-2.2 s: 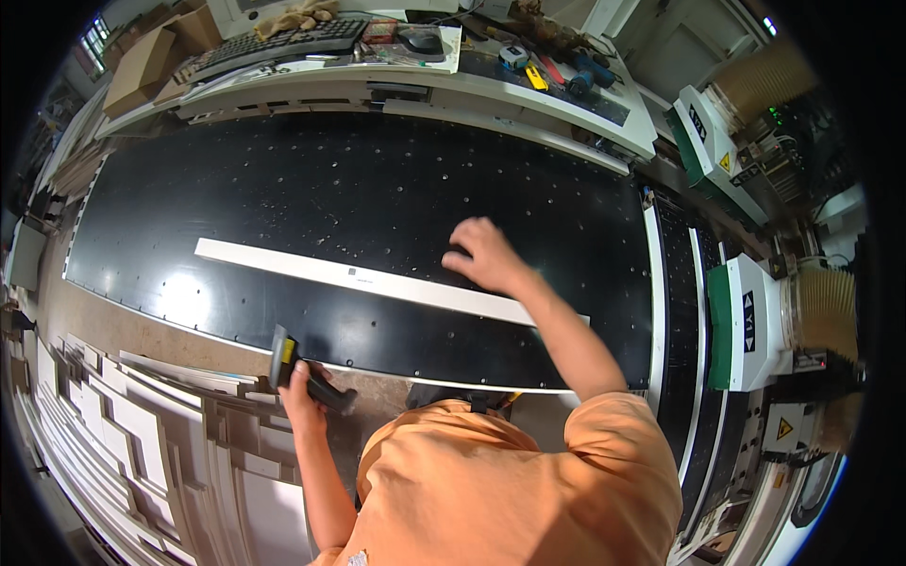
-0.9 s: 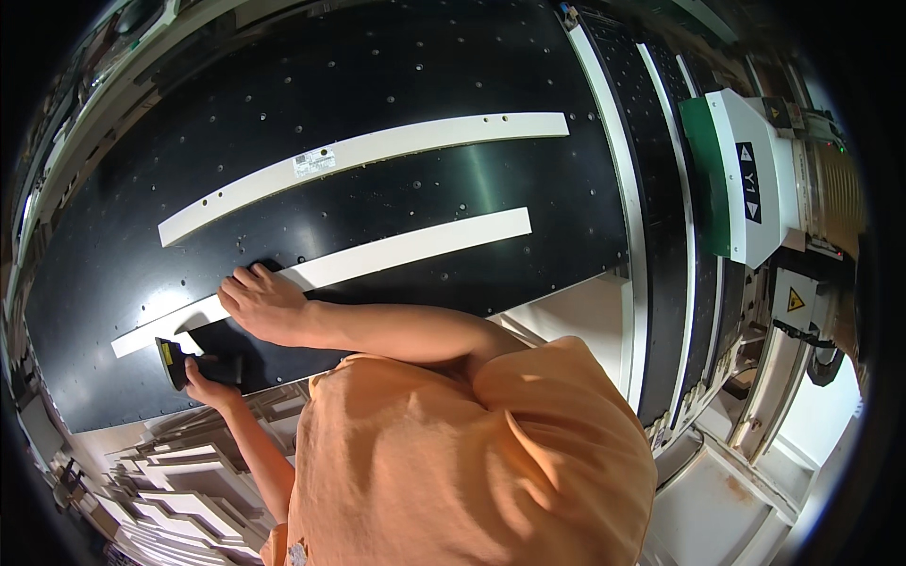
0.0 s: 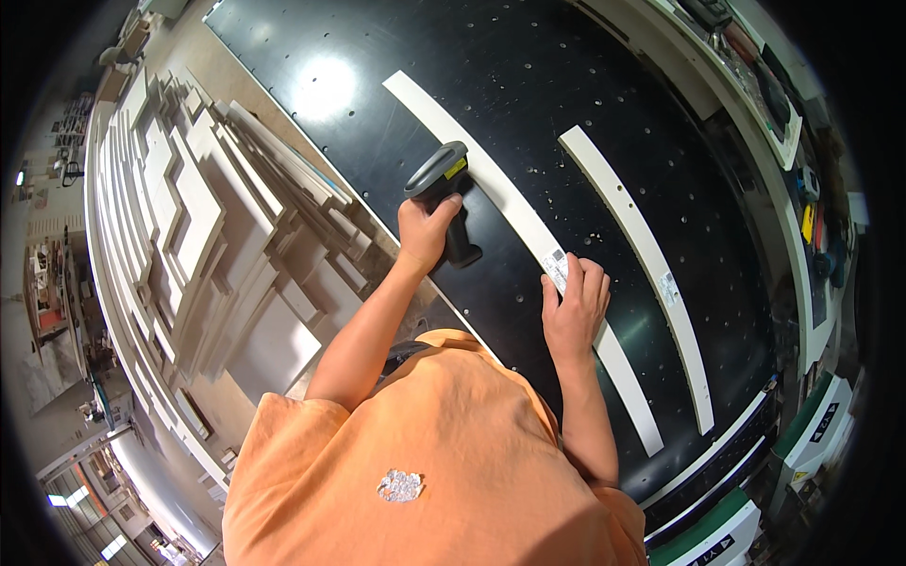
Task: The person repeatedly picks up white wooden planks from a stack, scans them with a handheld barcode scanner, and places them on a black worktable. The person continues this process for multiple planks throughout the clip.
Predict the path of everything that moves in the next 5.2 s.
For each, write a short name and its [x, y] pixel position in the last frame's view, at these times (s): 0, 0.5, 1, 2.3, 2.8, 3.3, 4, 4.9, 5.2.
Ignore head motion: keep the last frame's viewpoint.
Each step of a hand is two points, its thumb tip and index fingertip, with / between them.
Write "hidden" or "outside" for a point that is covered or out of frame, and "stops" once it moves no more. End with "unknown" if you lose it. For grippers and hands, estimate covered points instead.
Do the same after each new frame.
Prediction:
black handheld barcode scanner: [443, 187] [441, 185] [404, 176] [402, 182] [410, 190] [407, 182] [428, 170] [354, 452] [316, 467]
long white plank with label: [549, 258] [556, 264] [712, 233] [754, 252] [754, 252] [754, 252] hidden hidden hidden
white plank with drilled holes: [664, 277] [664, 277] [664, 277] [664, 277] [664, 277] [664, 277] [664, 277] [368, 395] [325, 418]
left hand: [456, 198]/[453, 193] [453, 197]/[450, 191] [412, 177]/[413, 187] [409, 181]/[414, 198] [418, 197]/[419, 204] [414, 182]/[414, 195] [434, 172]/[435, 182] [360, 461]/[370, 454] [320, 470]/[333, 470]
right hand: [549, 279]/[572, 255] [551, 283]/[571, 259] [711, 246]/[720, 234] [758, 295]/[766, 294] [758, 307]/[763, 304] [759, 300]/[761, 294] [699, 351]/[732, 335] [430, 432]/[422, 414] [385, 438]/[379, 425]

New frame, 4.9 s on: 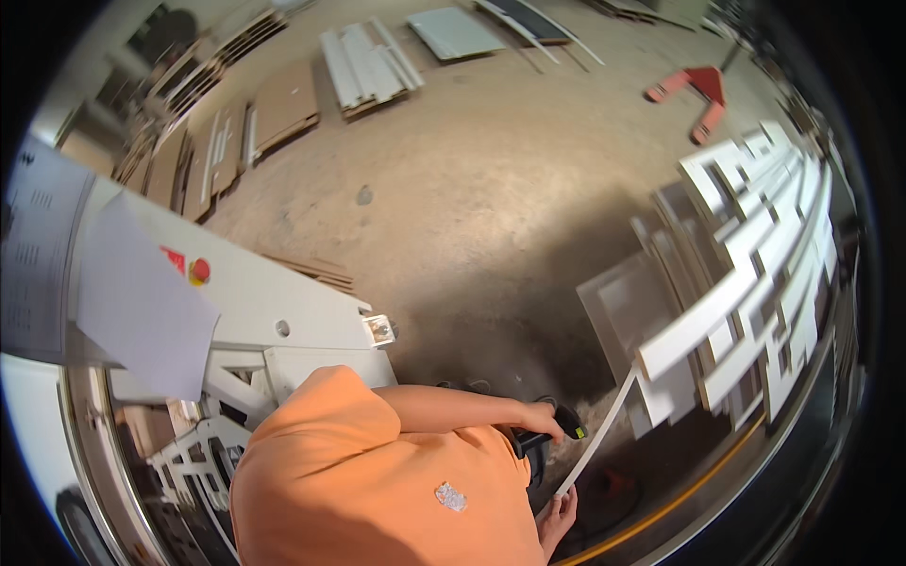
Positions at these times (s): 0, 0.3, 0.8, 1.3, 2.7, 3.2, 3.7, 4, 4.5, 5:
black handheld barcode scanner: [561, 423] [539, 348] [432, 175] [288, 139] [150, 246] [149, 243] [155, 226] [170, 206] [223, 162] [272, 154]
white plank with drilled holes: [597, 439] [568, 358] [451, 186] [279, 139] [193, 180] [196, 174] [196, 174] [196, 174] hidden hidden
left hand: [560, 441]/[548, 436] [544, 364]/[527, 368] [438, 181]/[436, 194] [290, 135]/[297, 141] [151, 244]/[154, 245] [150, 240]/[152, 242] [155, 222]/[157, 227] [169, 207]/[169, 212] [218, 168]/[220, 171] [258, 161]/[264, 164]
right hand: [559, 501]/[571, 491] [553, 447]/[561, 435] [492, 229]/[490, 218] [320, 136]/[313, 126] [198, 195]/[208, 191] [199, 209]/[205, 206] [213, 208]/[218, 208] [238, 209]/[245, 211] [263, 245]/[267, 254] [305, 234]/[308, 243]

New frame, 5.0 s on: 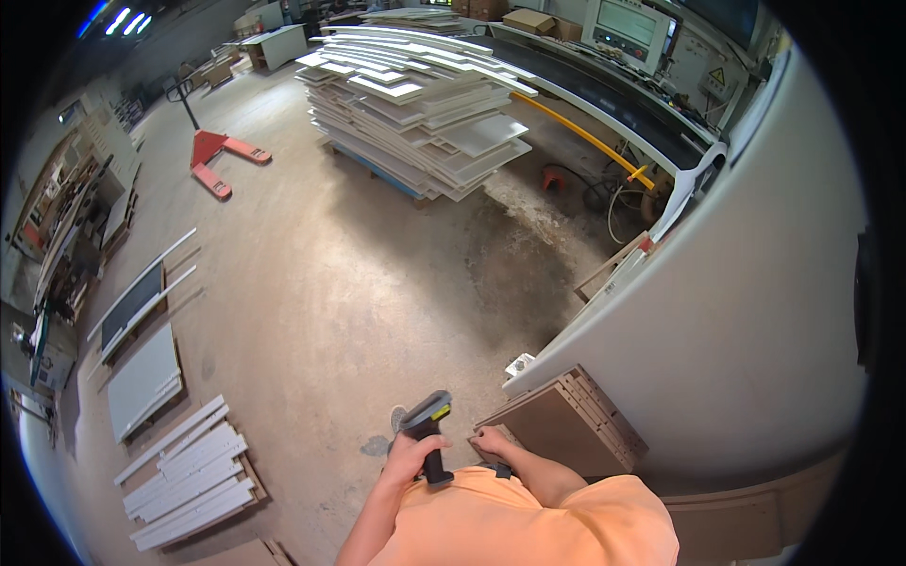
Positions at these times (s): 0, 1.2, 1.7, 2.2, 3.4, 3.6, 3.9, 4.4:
black handheld barcode scanner: [428, 423] [468, 142] [485, 87] [502, 46] [583, 81] [536, 46] [475, 49] [496, 50]
very long white plank: hidden [446, 33] [446, 31] [514, 26] [567, 67] [559, 78] [551, 71] [554, 50]
left hand: [444, 440]/[442, 436] [476, 142]/[476, 147] [492, 90]/[492, 89] [510, 50]/[509, 56] [587, 84]/[580, 90] [538, 54]/[529, 56] [482, 52]/[473, 56] [503, 51]/[500, 57]
right hand: [469, 441]/[477, 439] [501, 70]/[505, 63] [475, 64]/[481, 57] [583, 92]/[579, 79] [620, 129]/[622, 124] [622, 133]/[624, 129] [608, 122]/[610, 118] [559, 85]/[554, 82]

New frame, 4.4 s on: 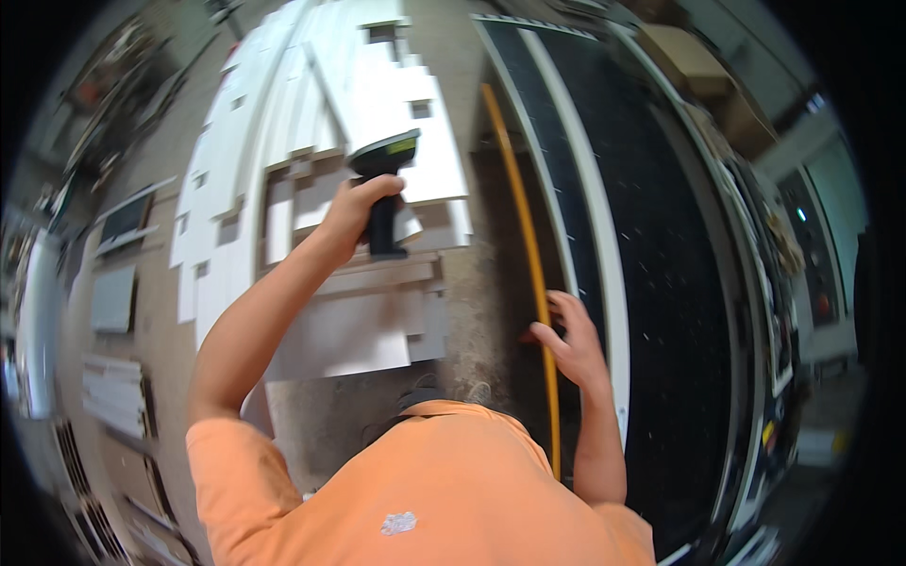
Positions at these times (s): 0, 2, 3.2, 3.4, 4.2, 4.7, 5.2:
black handheld barcode scanner: [382, 167] [331, 540] [139, 495] [128, 486] [92, 459] [81, 452] [90, 470]
narrow white strip: hidden [330, 306] [196, 404] [155, 393] [121, 374] [115, 375] [106, 402]
slim white plank with label: hidden [128, 434] [134, 481] [127, 476] [95, 448] [86, 446] [84, 487]
left hand: [395, 180]/[392, 192] [354, 543]/[337, 537] [141, 495]/[145, 491] [127, 485]/[130, 482] [91, 461]/[94, 456] [78, 449]/[83, 449] [87, 465]/[89, 465]
right hand: [543, 329]/[556, 298] [506, 451]/[500, 421] [210, 413]/[210, 407] [158, 408]/[162, 398] [128, 379]/[126, 369] [123, 385]/[122, 380] [83, 474]/[89, 479]

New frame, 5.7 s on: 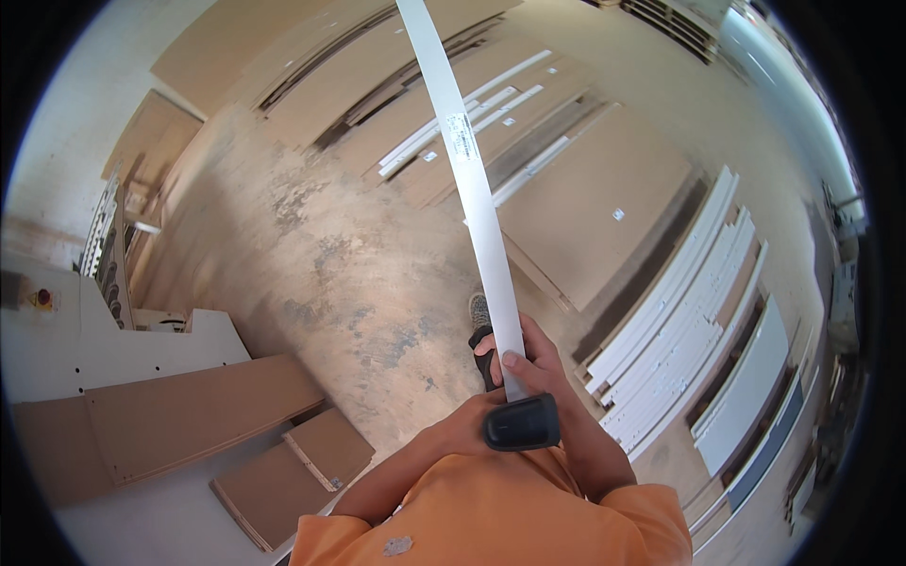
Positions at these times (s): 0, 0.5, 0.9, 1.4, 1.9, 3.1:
black handheld barcode scanner: [521, 423] [433, 257] [371, 219] [377, 196] [382, 199] [375, 217]
slim white plank with label: [470, 177] [360, 119] [452, 207] [518, 181] [539, 184] [532, 169]
left hand: [519, 440]/[530, 418] [434, 275]/[432, 259] [370, 229]/[372, 221] [377, 200]/[372, 202] [388, 203]/[385, 206] [383, 219]/[380, 228]
right hand: [506, 355]/[495, 312] [400, 211]/[398, 204] [454, 262]/[469, 267] [473, 225]/[487, 231] [489, 215]/[489, 227] [504, 189]/[518, 182]

